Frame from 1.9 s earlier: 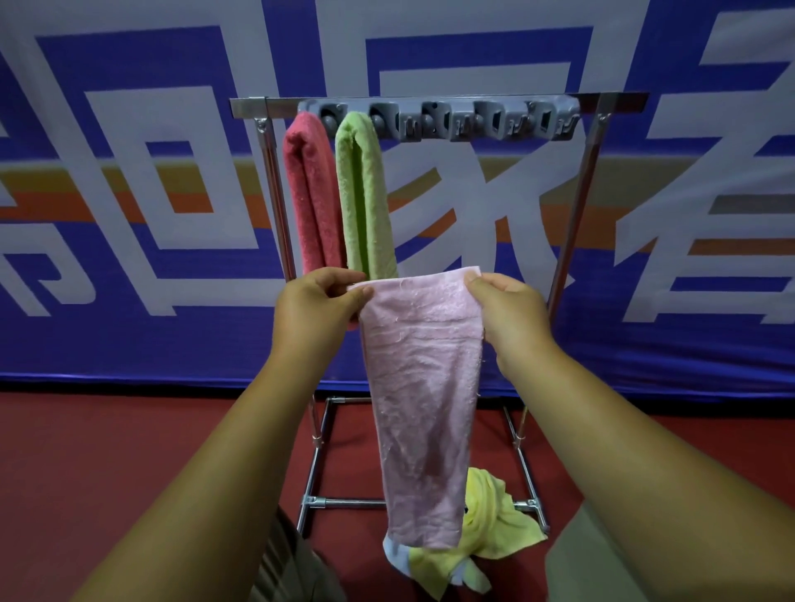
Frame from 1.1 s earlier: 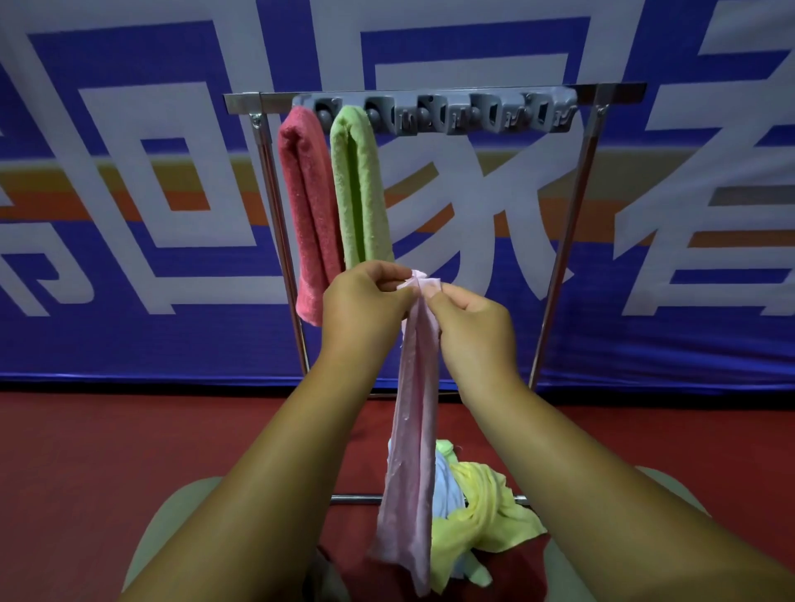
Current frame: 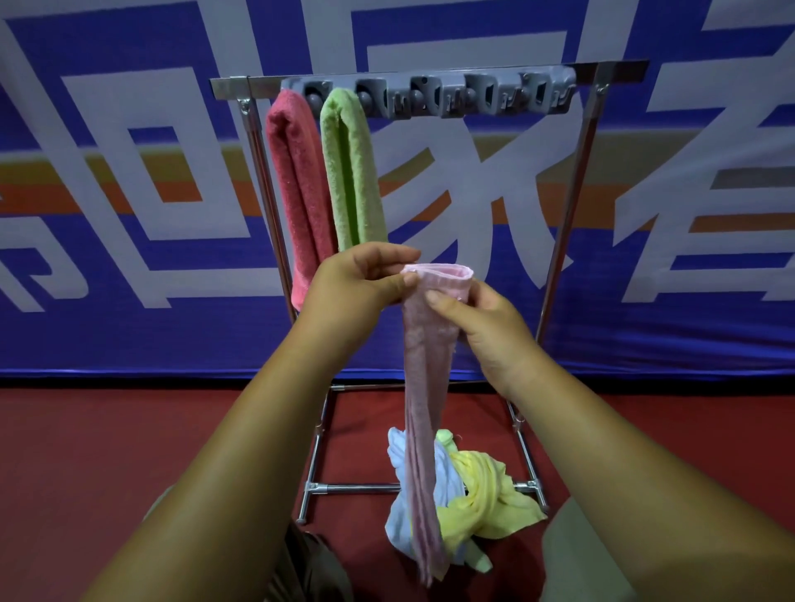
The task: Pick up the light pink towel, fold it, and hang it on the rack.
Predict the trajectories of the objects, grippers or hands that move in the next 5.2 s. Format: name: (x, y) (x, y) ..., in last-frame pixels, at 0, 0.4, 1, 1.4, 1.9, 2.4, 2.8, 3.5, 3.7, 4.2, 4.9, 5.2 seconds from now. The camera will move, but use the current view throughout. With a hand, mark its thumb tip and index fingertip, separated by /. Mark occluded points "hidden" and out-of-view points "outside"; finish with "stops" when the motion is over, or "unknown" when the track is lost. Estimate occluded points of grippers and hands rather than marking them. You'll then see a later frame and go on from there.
light pink towel: (422, 410) (411, 403) (443, 351) (451, 393) (439, 415) (445, 398) (450, 399) (447, 389) (454, 383) (456, 392) (460, 361) (462, 349)
left hand: (408, 282)/(412, 261) (386, 253)/(387, 233) (433, 333)/(441, 323) (452, 359)/(457, 370) (407, 370)/(412, 365) (425, 340)/(432, 393) (430, 398)/(428, 397) (434, 384)/(435, 388) (442, 390)/(449, 382) (452, 424)/(454, 397) (485, 431)/(460, 407) (433, 390)/(436, 389)
right hand: (427, 289)/(427, 276) (429, 259)/(419, 266) (452, 227)/(442, 233) (479, 294)/(470, 298) (453, 359)/(421, 381) (463, 358)/(446, 360) (464, 362)/(463, 349) (460, 352)/(467, 332) (464, 351)/(466, 335) (465, 354)/(456, 353) (476, 348)/(466, 344) (484, 353)/(470, 347)

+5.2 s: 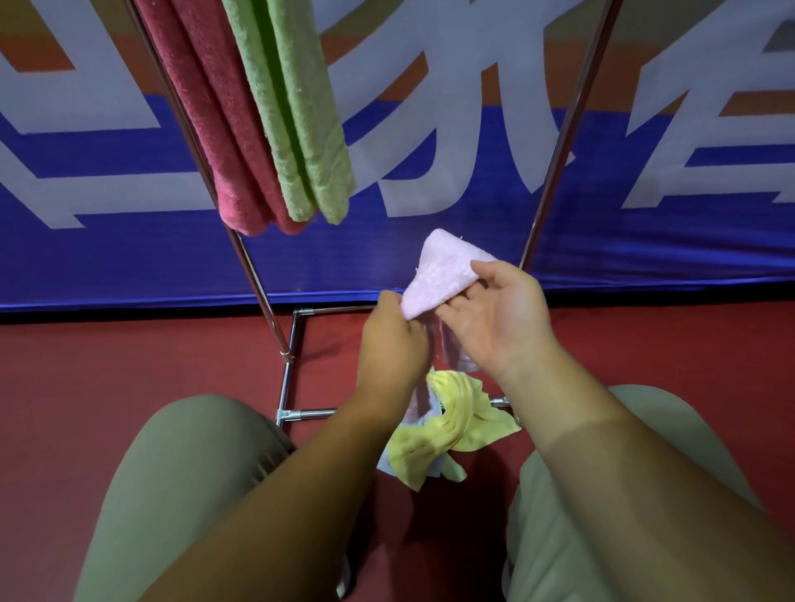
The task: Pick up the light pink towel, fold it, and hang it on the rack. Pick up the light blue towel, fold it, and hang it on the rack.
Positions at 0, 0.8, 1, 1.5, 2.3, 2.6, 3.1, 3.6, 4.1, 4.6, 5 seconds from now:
light pink towel: (441, 271) (427, 282) (406, 256) (397, 52) outside (376, 74) (364, 39) (368, 82) (366, 83) (367, 131) (367, 131)
left hand: (405, 322)/(409, 321) (406, 195)/(431, 169) (381, 127)/(398, 96) (336, 7)/outside outside outside (336, 46)/(323, 31) (350, 156)/(338, 156) (363, 175)/(339, 170) (364, 262)/(352, 269) (390, 332)/(392, 340)
right hand: (470, 276)/(451, 268) (451, 247)/(492, 243) (452, 171)/(451, 172) outside outside outside (374, 28)/(381, 18) (406, 141)/(404, 152) (389, 184)/(384, 189) (392, 245)/(396, 242) (423, 316)/(420, 319)

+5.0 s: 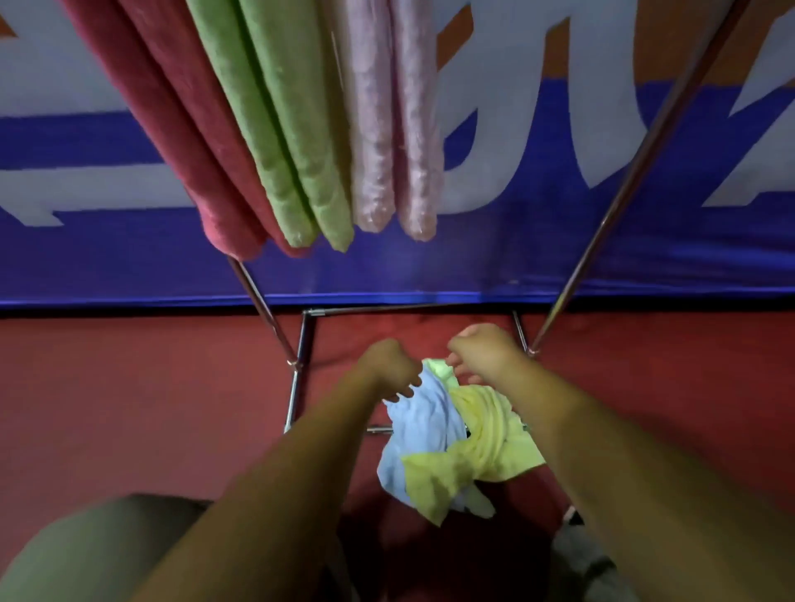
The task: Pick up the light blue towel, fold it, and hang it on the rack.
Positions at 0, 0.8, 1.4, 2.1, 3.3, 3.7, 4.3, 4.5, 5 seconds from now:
light blue towel: (420, 428) (420, 428) (455, 396) (476, 492) outside outside outside outside outside
left hand: (414, 369)/(416, 377) (435, 457)/(430, 438) (423, 417)/(425, 425) (425, 315)/(441, 306) (438, 319)/(420, 358) (425, 344)/(405, 362) (380, 353)/(397, 352) (402, 321)/(412, 331) (406, 362)/(435, 335)
right hand: (455, 349)/(451, 353) (475, 443)/(473, 449) (462, 447)/(460, 448) (456, 338)/(452, 343) (470, 362)/(468, 362) (485, 324)/(482, 325) (512, 303)/(475, 299) (454, 367)/(444, 384) (474, 335)/(460, 345)

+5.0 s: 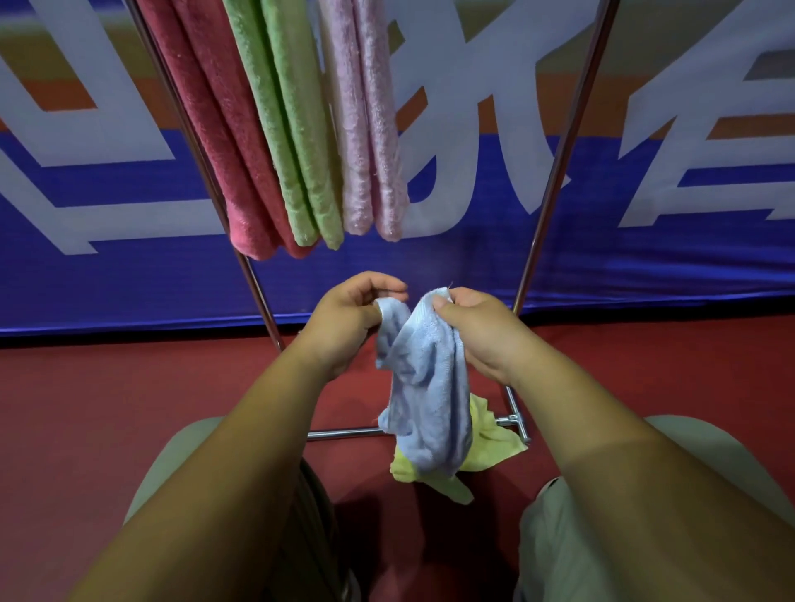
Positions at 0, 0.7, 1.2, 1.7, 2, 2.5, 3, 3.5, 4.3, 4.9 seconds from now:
light blue towel: (427, 379) (418, 380) (415, 387) (408, 382) (406, 378) (405, 371) (407, 341) (393, 250) (414, 284) (422, 295)
left hand: (383, 320)/(402, 294) (401, 305)/(402, 288) (412, 309)/(419, 296) (395, 290)/(399, 290) (393, 281)/(391, 284) (380, 274)/(378, 277) (354, 252)/(351, 248) outside outside (302, 79)/(331, 51)
right hand: (429, 296)/(420, 305) (420, 292)/(411, 304) (414, 306)/(399, 325) (409, 281)/(414, 303) (416, 322)/(409, 308) (431, 343)/(426, 343) (463, 285)/(463, 276) (490, 55)/(478, 44) (509, 3)/outside (503, 75)/(513, 99)

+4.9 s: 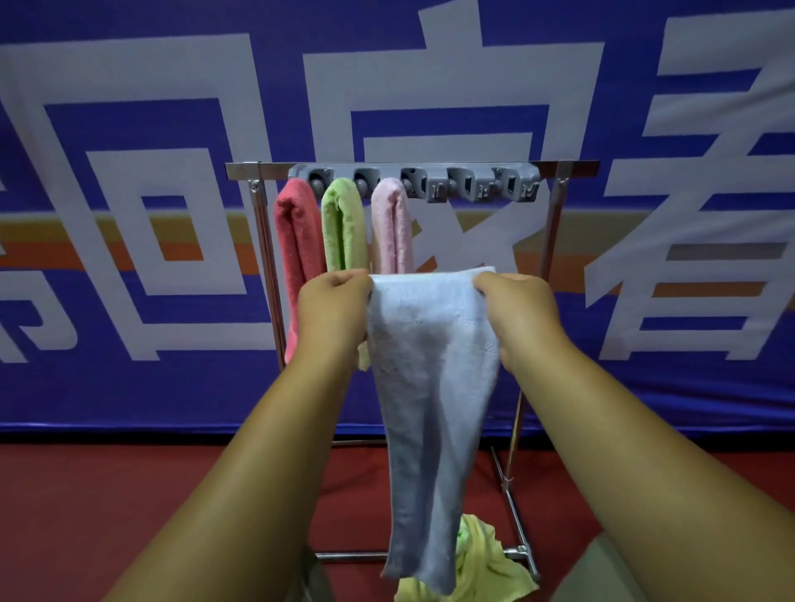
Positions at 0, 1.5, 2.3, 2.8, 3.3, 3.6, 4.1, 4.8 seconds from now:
light blue towel: (431, 410) (433, 460) (439, 471) (429, 473) (422, 484) (432, 474) (437, 450) (423, 443)
left hand: (370, 287)/(387, 277) (386, 337)/(396, 328) (419, 354)/(405, 365) (418, 339)/(413, 349) (433, 363)/(435, 337) (418, 374)/(421, 331) (423, 352)/(430, 326) (411, 355)/(418, 353)
right hand: (477, 286)/(482, 299) (472, 337)/(464, 350) (475, 341)/(463, 344) (443, 355)/(435, 352) (445, 358)/(438, 352) (450, 373)/(434, 345) (440, 345)/(471, 317) (432, 310)/(430, 299)

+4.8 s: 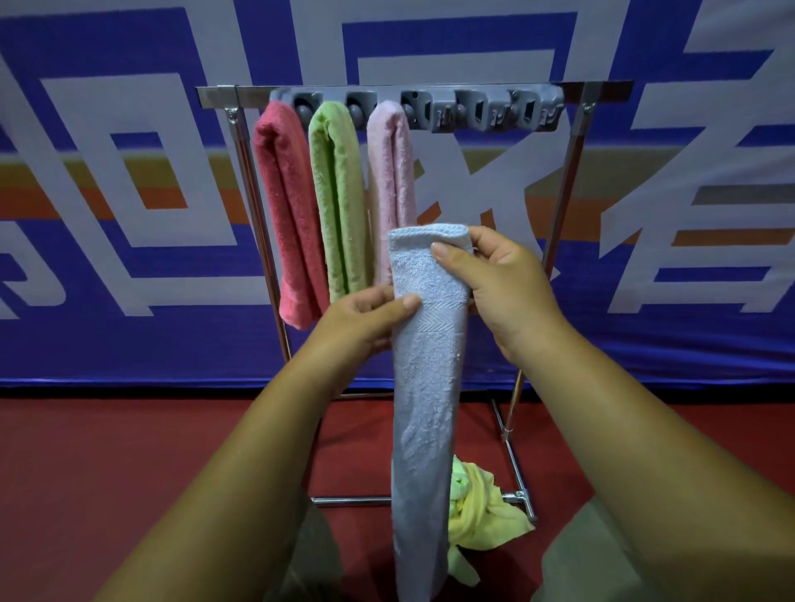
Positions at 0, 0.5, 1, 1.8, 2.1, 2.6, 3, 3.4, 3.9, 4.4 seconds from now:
light blue towel: (426, 397) (446, 380) (443, 362) (442, 374) (452, 361) (471, 395) (459, 420) (452, 379) (447, 386) (465, 369)
left hand: (413, 304)/(421, 303) (423, 338)/(413, 327) (433, 332)/(434, 330) (429, 331)/(430, 335) (445, 365)/(446, 351) (453, 368)/(468, 367) (443, 324)/(464, 335) (404, 307)/(423, 306) (411, 318)/(445, 366) (453, 394)/(422, 368)
right hand: (438, 252)/(434, 241) (461, 240)/(458, 234) (457, 233)/(448, 229) (463, 228)/(446, 217) (465, 222)/(451, 215) (490, 241)/(479, 235) (468, 346)/(457, 379) (461, 312)/(431, 326) (483, 299)/(444, 314) (473, 313)/(472, 299)

